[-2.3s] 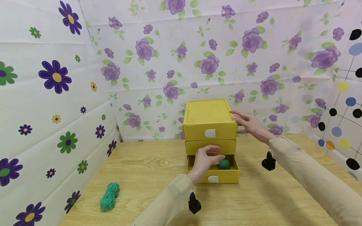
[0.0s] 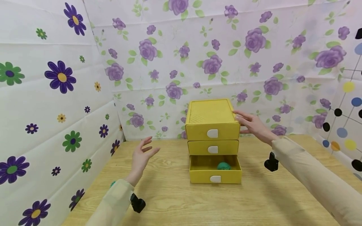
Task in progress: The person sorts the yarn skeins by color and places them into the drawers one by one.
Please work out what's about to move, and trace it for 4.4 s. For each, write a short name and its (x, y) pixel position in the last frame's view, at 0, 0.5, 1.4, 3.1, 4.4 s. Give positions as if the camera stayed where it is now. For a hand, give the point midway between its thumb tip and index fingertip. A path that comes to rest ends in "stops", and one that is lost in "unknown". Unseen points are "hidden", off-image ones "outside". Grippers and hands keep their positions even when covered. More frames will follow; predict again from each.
green yarn skein: (113, 185) (113, 185) (113, 185) (116, 192) (135, 169)
left hand: (155, 141) (138, 147) (117, 161) (116, 187) (135, 165)

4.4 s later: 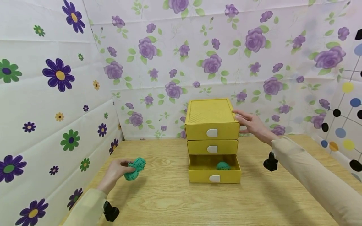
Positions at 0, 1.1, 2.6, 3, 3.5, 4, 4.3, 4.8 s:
green yarn skein: (135, 169) (156, 158) (187, 154) (196, 156) (202, 157) (206, 162) stops
left hand: (135, 165) (155, 154) (185, 151) (194, 152) (200, 154) (201, 153) (202, 154) (207, 162)

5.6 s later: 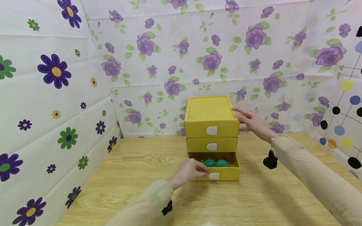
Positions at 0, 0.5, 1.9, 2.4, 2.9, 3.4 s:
yellow drawer with white handle: (214, 169) (214, 169) (214, 169) (213, 165) (213, 162) hidden
left hand: (206, 172) (207, 174) (207, 172) (207, 167) (206, 162) unknown

